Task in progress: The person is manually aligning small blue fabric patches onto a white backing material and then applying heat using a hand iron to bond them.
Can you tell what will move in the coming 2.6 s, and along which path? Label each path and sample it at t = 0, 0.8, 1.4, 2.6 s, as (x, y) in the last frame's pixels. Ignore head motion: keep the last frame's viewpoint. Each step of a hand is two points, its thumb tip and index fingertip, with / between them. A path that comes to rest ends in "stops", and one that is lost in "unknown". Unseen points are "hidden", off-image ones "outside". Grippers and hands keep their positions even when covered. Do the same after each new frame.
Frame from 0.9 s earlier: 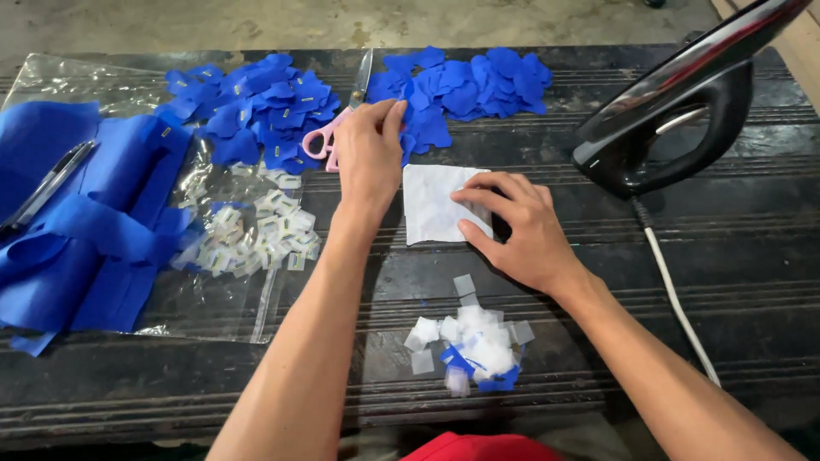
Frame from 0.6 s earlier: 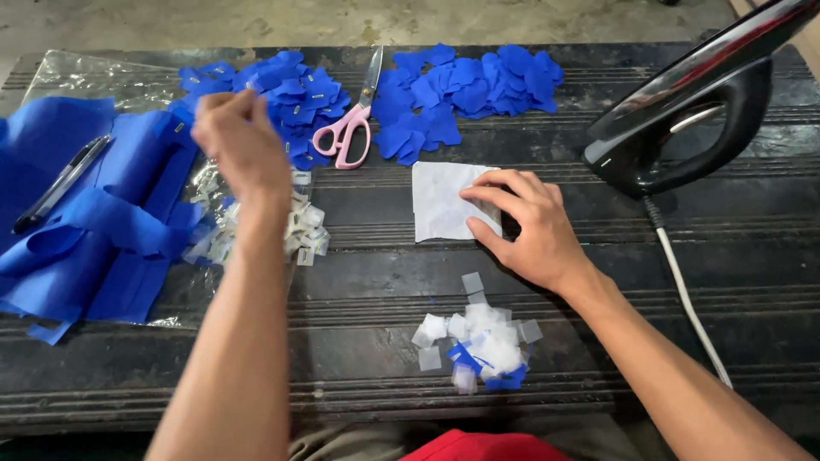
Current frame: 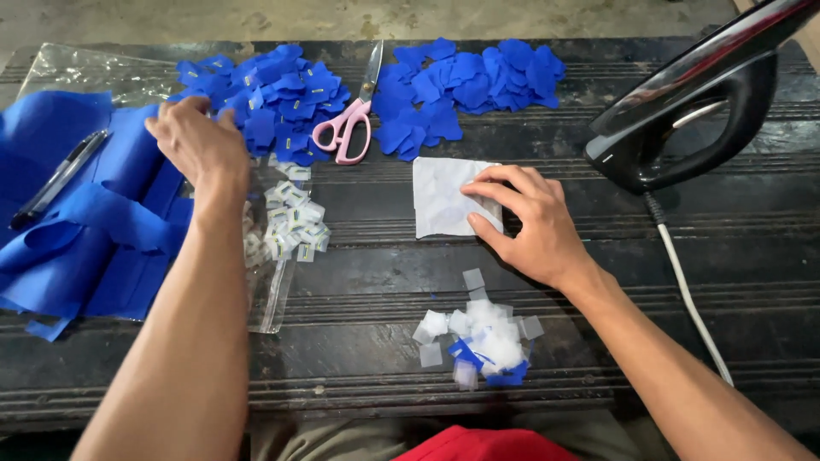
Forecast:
small blue fabric patch with label: (205, 110) (224, 107) (240, 125) (234, 139)
left hand: (224, 117)/(206, 107) (202, 77)/(235, 94) (254, 113)/(256, 112) (467, 241)/(447, 219)
right hand: (468, 216)/(464, 195) (472, 217)/(464, 195) (469, 217)/(465, 194) (506, 198)/(490, 188)

